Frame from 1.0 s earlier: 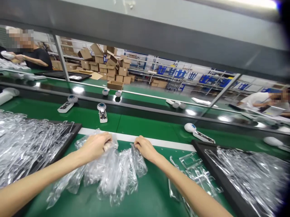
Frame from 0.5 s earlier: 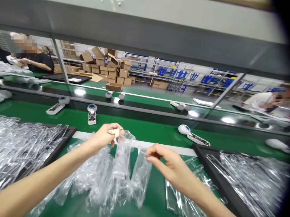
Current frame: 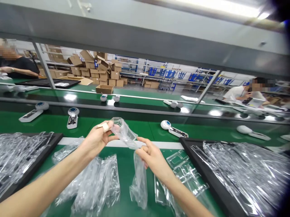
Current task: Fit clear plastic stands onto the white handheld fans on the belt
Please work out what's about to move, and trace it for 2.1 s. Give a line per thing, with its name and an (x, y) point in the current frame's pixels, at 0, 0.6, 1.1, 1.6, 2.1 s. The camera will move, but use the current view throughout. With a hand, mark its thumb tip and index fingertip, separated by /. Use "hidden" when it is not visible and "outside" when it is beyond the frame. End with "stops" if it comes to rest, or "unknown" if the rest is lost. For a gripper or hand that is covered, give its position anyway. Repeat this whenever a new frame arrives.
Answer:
clear plastic bag: (139, 180) (142, 176) (129, 174) (100, 179) (87, 168)
clear plastic bag: (125, 133) (126, 157) (119, 160) (95, 165) (89, 153)
clear plastic bag: (67, 151) (67, 151) (66, 151) (63, 148) (75, 141)
left hand: (114, 121)/(113, 124) (95, 128)/(97, 127) (83, 142)/(84, 136) (76, 134)/(76, 135) (77, 135)/(84, 128)
right hand: (136, 148)/(135, 139) (139, 149)/(139, 157) (136, 156)/(138, 164) (104, 152)/(105, 164) (86, 134)/(93, 140)

